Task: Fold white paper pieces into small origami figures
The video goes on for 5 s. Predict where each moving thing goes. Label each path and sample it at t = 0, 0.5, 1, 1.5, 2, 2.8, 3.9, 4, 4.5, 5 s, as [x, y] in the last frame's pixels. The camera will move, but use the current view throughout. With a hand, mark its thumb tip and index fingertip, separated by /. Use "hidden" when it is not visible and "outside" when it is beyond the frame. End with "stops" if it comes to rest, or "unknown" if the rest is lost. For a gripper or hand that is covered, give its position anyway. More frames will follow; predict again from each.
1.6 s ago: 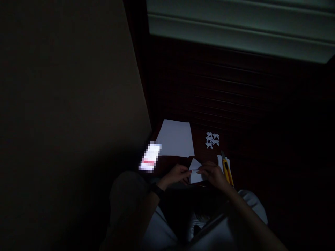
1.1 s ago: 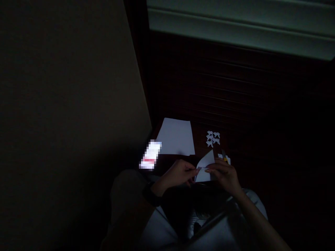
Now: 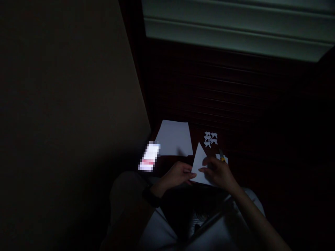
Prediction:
folded white paper piece: [200, 167] [199, 168] [195, 155] [194, 157] [193, 158] [193, 158] [194, 161] stops
left hand: [198, 175]/[200, 175] [197, 169]/[197, 172] [187, 157]/[189, 158] [190, 160]/[192, 161] [190, 162]/[192, 165] [191, 162]/[194, 166] [192, 166]/[193, 169] [191, 165]/[193, 168] [191, 165]/[191, 161] [190, 165]/[190, 161]
right hand: [203, 169]/[205, 166] [203, 171]/[205, 168] [205, 166]/[206, 165] [197, 165]/[195, 166] [198, 166]/[196, 167] [199, 167]/[196, 168] [197, 169]/[196, 176] [197, 169]/[196, 175] [195, 170]/[195, 175] [194, 171]/[195, 175]

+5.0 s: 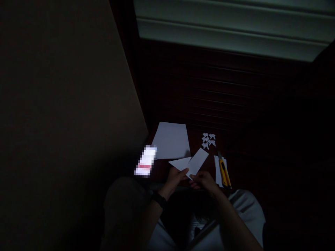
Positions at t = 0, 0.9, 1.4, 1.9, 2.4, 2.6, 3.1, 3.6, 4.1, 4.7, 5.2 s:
folded white paper piece: [192, 165] [192, 166] [192, 166] [194, 172] [191, 184] [186, 188] [188, 193] [189, 193] [191, 179] stops
left hand: [188, 169]/[188, 164] [187, 171]/[188, 165] [187, 172]/[188, 166] [187, 171]/[190, 164] [200, 172]/[205, 170] [201, 171]/[205, 169] [198, 169]/[201, 168] [197, 166]/[201, 167] unknown
right hand: [192, 175]/[193, 179] [192, 175]/[192, 181] [192, 175]/[194, 179] [197, 178]/[196, 179] [194, 185]/[196, 189] [193, 192]/[196, 194] [198, 200]/[200, 200] [199, 199]/[202, 200] [199, 186]/[202, 189] [202, 180]/[206, 189] [202, 178]/[205, 188]

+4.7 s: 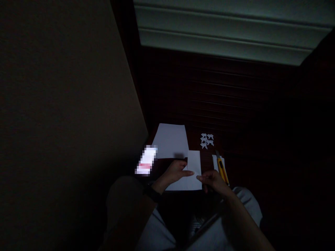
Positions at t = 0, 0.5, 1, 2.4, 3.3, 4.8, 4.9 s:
folded white paper piece: [191, 177] [191, 177] [194, 171] [195, 183] [192, 182] [190, 181] [190, 180]
left hand: [194, 174]/[193, 171] [194, 173]/[194, 170] [193, 169]/[190, 175] [197, 178]/[199, 176] [198, 172]/[198, 173] [194, 169]/[194, 171] [193, 169]/[193, 171]
right hand: [201, 176]/[204, 185] [200, 175]/[203, 185] [204, 169]/[203, 174] [207, 165]/[205, 166] [203, 163]/[204, 170] [200, 168]/[201, 178] [200, 167]/[201, 177]

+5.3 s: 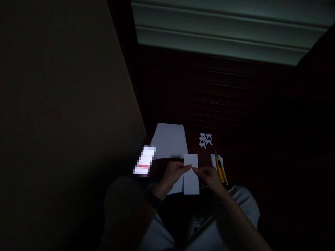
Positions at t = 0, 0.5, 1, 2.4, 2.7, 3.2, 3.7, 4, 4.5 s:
folded white paper piece: [188, 178] [189, 177] [187, 174] [185, 170] [185, 170] [190, 180] [191, 182] [193, 177] [193, 176]
left hand: [191, 166]/[191, 170] [191, 166]/[191, 170] [189, 164]/[189, 166] [188, 166]/[188, 164] [187, 166]/[187, 164] [193, 181]/[193, 177] [193, 181]/[191, 179] [193, 176]/[193, 177] [192, 177]/[190, 178]
right hand: [197, 169]/[199, 178] [197, 167]/[199, 175] [196, 170]/[201, 178] [197, 171]/[201, 179] [200, 168]/[202, 178] [198, 173]/[202, 176] [197, 176]/[202, 177] [201, 174]/[201, 174] [202, 170]/[206, 177]

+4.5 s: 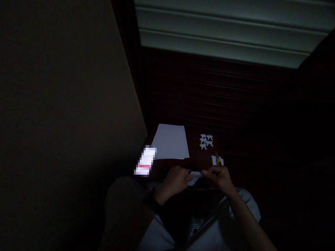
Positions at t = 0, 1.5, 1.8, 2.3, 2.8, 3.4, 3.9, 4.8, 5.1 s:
folded white paper piece: [194, 177] [191, 185] [188, 184] [183, 172] [192, 177] [191, 188] [200, 184] [196, 189] [192, 187]
left hand: [193, 178]/[191, 179] [193, 165]/[191, 165] [188, 162]/[187, 162] [177, 154]/[177, 154] [184, 167]/[184, 164] [190, 177]/[191, 179] [177, 177]/[179, 179] [190, 175]/[190, 177] [187, 174]/[187, 176]
right hand: [204, 172]/[207, 178] [195, 172]/[195, 177] [198, 176]/[197, 179] [205, 176]/[203, 177] [198, 170]/[197, 171] [196, 174]/[196, 177] [205, 170]/[205, 173] [200, 177]/[195, 180] [205, 178]/[202, 182]

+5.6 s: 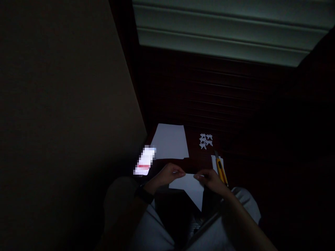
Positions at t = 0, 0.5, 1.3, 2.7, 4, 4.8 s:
folded white paper piece: [192, 186] [190, 187] [194, 182] [191, 184] [193, 179] [190, 179]
left hand: [185, 174]/[186, 175] [187, 180]/[188, 182] [184, 172]/[186, 170] [184, 176]/[185, 178] [181, 162]/[183, 164] [178, 164]/[181, 164]
right hand: [197, 176]/[196, 177] [195, 178]/[194, 182] [200, 173]/[200, 177] [198, 172]/[198, 178] [204, 171]/[202, 174] [202, 175]/[202, 175]

